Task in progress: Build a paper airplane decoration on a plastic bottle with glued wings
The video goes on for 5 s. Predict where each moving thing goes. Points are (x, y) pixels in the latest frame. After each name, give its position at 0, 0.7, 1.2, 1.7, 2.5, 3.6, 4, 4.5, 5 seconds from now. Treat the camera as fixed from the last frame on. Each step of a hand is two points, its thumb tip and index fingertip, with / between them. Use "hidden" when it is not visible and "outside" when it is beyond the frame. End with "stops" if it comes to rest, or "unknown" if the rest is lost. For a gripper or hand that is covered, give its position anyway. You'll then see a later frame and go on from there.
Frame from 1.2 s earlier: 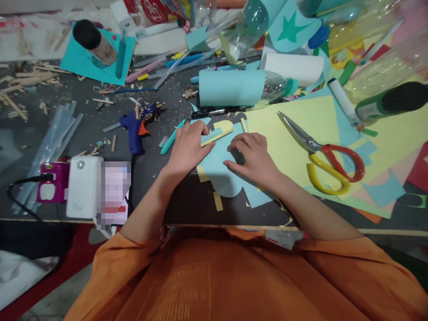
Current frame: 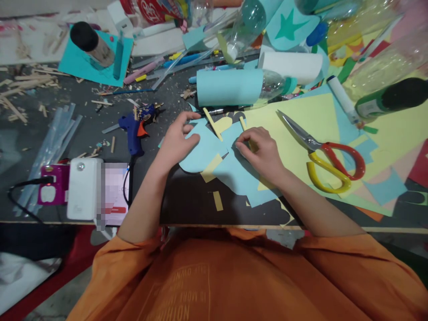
light blue rounded paper wing: (201, 150) (207, 163) (207, 163) (207, 163) (211, 160) (264, 120) (269, 116) stops
yellow paper strip: (213, 124) (207, 129) (215, 138) (227, 146) (237, 126) (227, 146) stops
blue hot glue gun: (133, 128) (133, 128) (133, 128) (133, 128) (133, 128) (133, 128) (141, 123) (153, 98) (173, 113)
left hand: (194, 139)/(203, 122) (191, 123)/(200, 114) (208, 139)/(214, 138) (227, 143)/(226, 134) (202, 153)/(198, 149) (140, 101)/(143, 116) (145, 139)/(124, 121) (164, 104)/(136, 106) (190, 130)/(184, 126)
right hand: (238, 142)/(238, 148) (226, 156)/(217, 144) (252, 132)/(246, 126) (233, 150)/(230, 155) (241, 139)/(237, 138) (257, 127)/(255, 130) (255, 124)/(260, 140) (254, 129)/(259, 137) (253, 127)/(257, 137)

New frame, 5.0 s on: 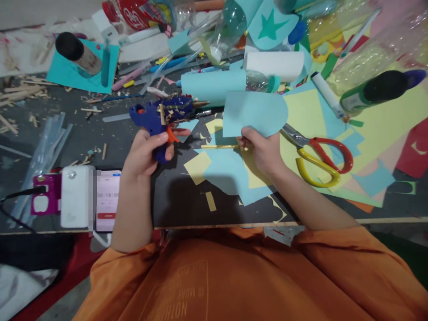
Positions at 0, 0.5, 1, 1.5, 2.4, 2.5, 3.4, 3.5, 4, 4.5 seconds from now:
light blue rounded paper wing: (255, 113) (248, 113) (247, 119) (248, 115) (248, 116) (248, 116) (246, 117) (246, 117) (243, 120) (242, 122)
blue hot glue gun: (158, 119) (159, 131) (168, 136) (170, 138) (173, 140) (173, 140) (173, 139) (173, 139) (172, 138) (170, 137)
left hand: (175, 134)/(171, 131) (178, 136)/(176, 147) (186, 147)/(179, 151) (185, 150)/(177, 152) (185, 152)/(177, 157) (186, 152)/(176, 156) (187, 152)/(176, 156) (186, 152)/(175, 155) (186, 150)/(175, 155) (183, 148)/(173, 154)
right hand: (239, 127)/(245, 136) (244, 121)/(244, 142) (235, 128)/(238, 138) (236, 124)/(236, 137) (236, 124)/(237, 137) (235, 124)/(237, 138) (235, 126)/(237, 139) (234, 126)/(236, 139) (231, 128)/(234, 141) (229, 130)/(233, 144)

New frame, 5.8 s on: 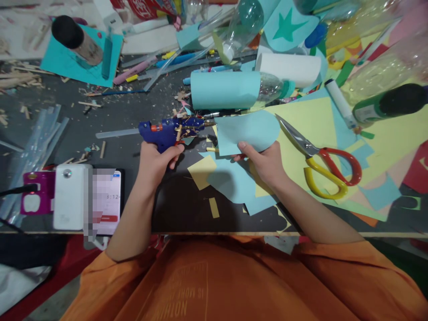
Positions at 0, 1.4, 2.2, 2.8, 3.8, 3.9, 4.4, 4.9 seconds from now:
light blue rounded paper wing: (247, 133) (249, 130) (270, 115) (252, 133) (248, 134) (249, 134) (248, 135) (245, 137)
yellow paper strip: (213, 149) (213, 149) (239, 151) (211, 135) (215, 137) (215, 137) (214, 138) (212, 139)
blue hot glue gun: (165, 134) (127, 117) (123, 126) stops
left hand: (181, 147)/(172, 150) (142, 133)/(121, 119) (224, 153)/(224, 156) (210, 133)/(205, 138) (220, 136)/(210, 139) stops
right hand: (236, 145)/(238, 155) (237, 140)/(242, 153) (257, 123)/(259, 134) (239, 144)/(240, 157) (237, 146)/(236, 157) (237, 146)/(235, 158) (236, 146)/(234, 157) (232, 146)/(233, 160)

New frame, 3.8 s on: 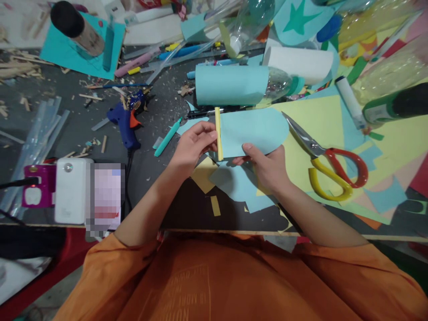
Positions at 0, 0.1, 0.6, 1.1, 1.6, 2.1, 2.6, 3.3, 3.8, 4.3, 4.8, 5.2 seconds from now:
light blue rounded paper wing: (253, 132) (254, 132) (253, 133) (250, 135) (250, 135) (250, 134) (249, 136) (248, 138) (242, 138) (226, 165) (229, 182) (235, 167)
yellow paper strip: (219, 134) (219, 134) (218, 134) (216, 136) (216, 137) (215, 137) (215, 139) (215, 140) (210, 137) (224, 147) (228, 161) (239, 148)
left hand: (224, 133)/(213, 136) (224, 134)/(213, 136) (224, 134)/(216, 134) (222, 133)/(216, 135) (217, 133)/(217, 138) (218, 135)/(214, 139) (219, 136)/(214, 139) (218, 137)/(211, 139) (219, 136)/(205, 139) (220, 152)/(218, 153) (237, 162)/(225, 165) (237, 159)/(226, 147)
right hand: (241, 143)/(239, 155) (241, 143)/(239, 156) (240, 144)/(238, 155) (236, 144)/(237, 158) (238, 145)/(237, 159) (236, 146)/(238, 157) (235, 147)/(236, 157) (233, 149)/(236, 159) (272, 137)/(243, 149) (239, 154)/(230, 158) (225, 160)/(234, 165) (250, 146)/(247, 149)

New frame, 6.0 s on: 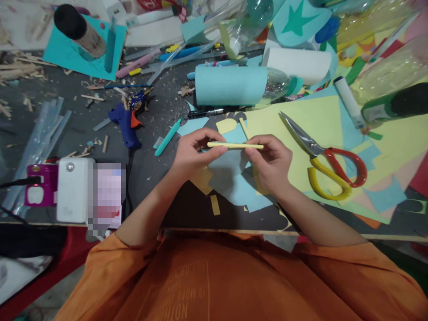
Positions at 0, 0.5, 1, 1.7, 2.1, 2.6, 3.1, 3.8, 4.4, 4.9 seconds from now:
light blue rounded paper wing: (231, 163) (229, 168) (232, 174) (228, 162) (229, 159) (225, 174) (226, 168) (225, 168) (224, 169) (217, 160)
yellow paper strip: (235, 145) (236, 149) (237, 154) (231, 145) (234, 139) (228, 154) (231, 144) (226, 144) (227, 148) (218, 137)
left hand: (234, 149)/(222, 147) (236, 153)/(218, 150) (237, 157)/(228, 157) (229, 148)/(217, 145) (225, 140)/(209, 140) (233, 155)/(230, 157) (224, 147)/(218, 146) (226, 147)/(218, 146) (230, 151)/(228, 152) (220, 136)/(212, 139)
right hand: (245, 147)/(243, 149) (242, 151)/(238, 152) (230, 157)/(229, 156) (239, 147)/(242, 147) (247, 141)/(249, 142) (232, 156)/(234, 157) (239, 147)/(243, 147) (240, 144)/(246, 145) (233, 150)/(235, 151) (242, 144)/(245, 144)

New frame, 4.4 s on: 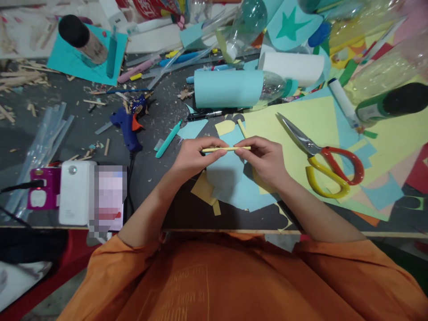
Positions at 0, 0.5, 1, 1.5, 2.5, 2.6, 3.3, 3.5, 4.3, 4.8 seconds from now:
light blue rounded paper wing: (224, 169) (217, 161) (196, 134) (207, 154) (213, 160) stops
yellow paper strip: (226, 149) (217, 138) (185, 108) (202, 132) stops
blue hot glue gun: (128, 123) (128, 123) (128, 123) (128, 123) (128, 123) (128, 123) (128, 123) (128, 123) (137, 98) (184, 145)
light blue rounded paper wing: (237, 195) (237, 195) (237, 195) (237, 195) (236, 186) (236, 179) (251, 144) (255, 139) (274, 126) (268, 125)
left hand: (229, 151)/(227, 153) (219, 137)/(211, 140) (172, 109)/(171, 116) (191, 132)/(194, 132) (223, 149)/(218, 156) (237, 164)/(222, 168) (230, 152)/(215, 153) (211, 136)/(203, 137) (158, 118)/(140, 114) (197, 154)/(194, 158)
right hand: (232, 150)/(234, 151) (240, 144)/(243, 145) (220, 178)/(223, 175) (229, 159)/(233, 163) (227, 170)/(232, 172) (229, 163)/(237, 161) (239, 161)/(235, 175) (238, 142)/(243, 168) (254, 131)/(259, 154) (249, 130)/(258, 159)

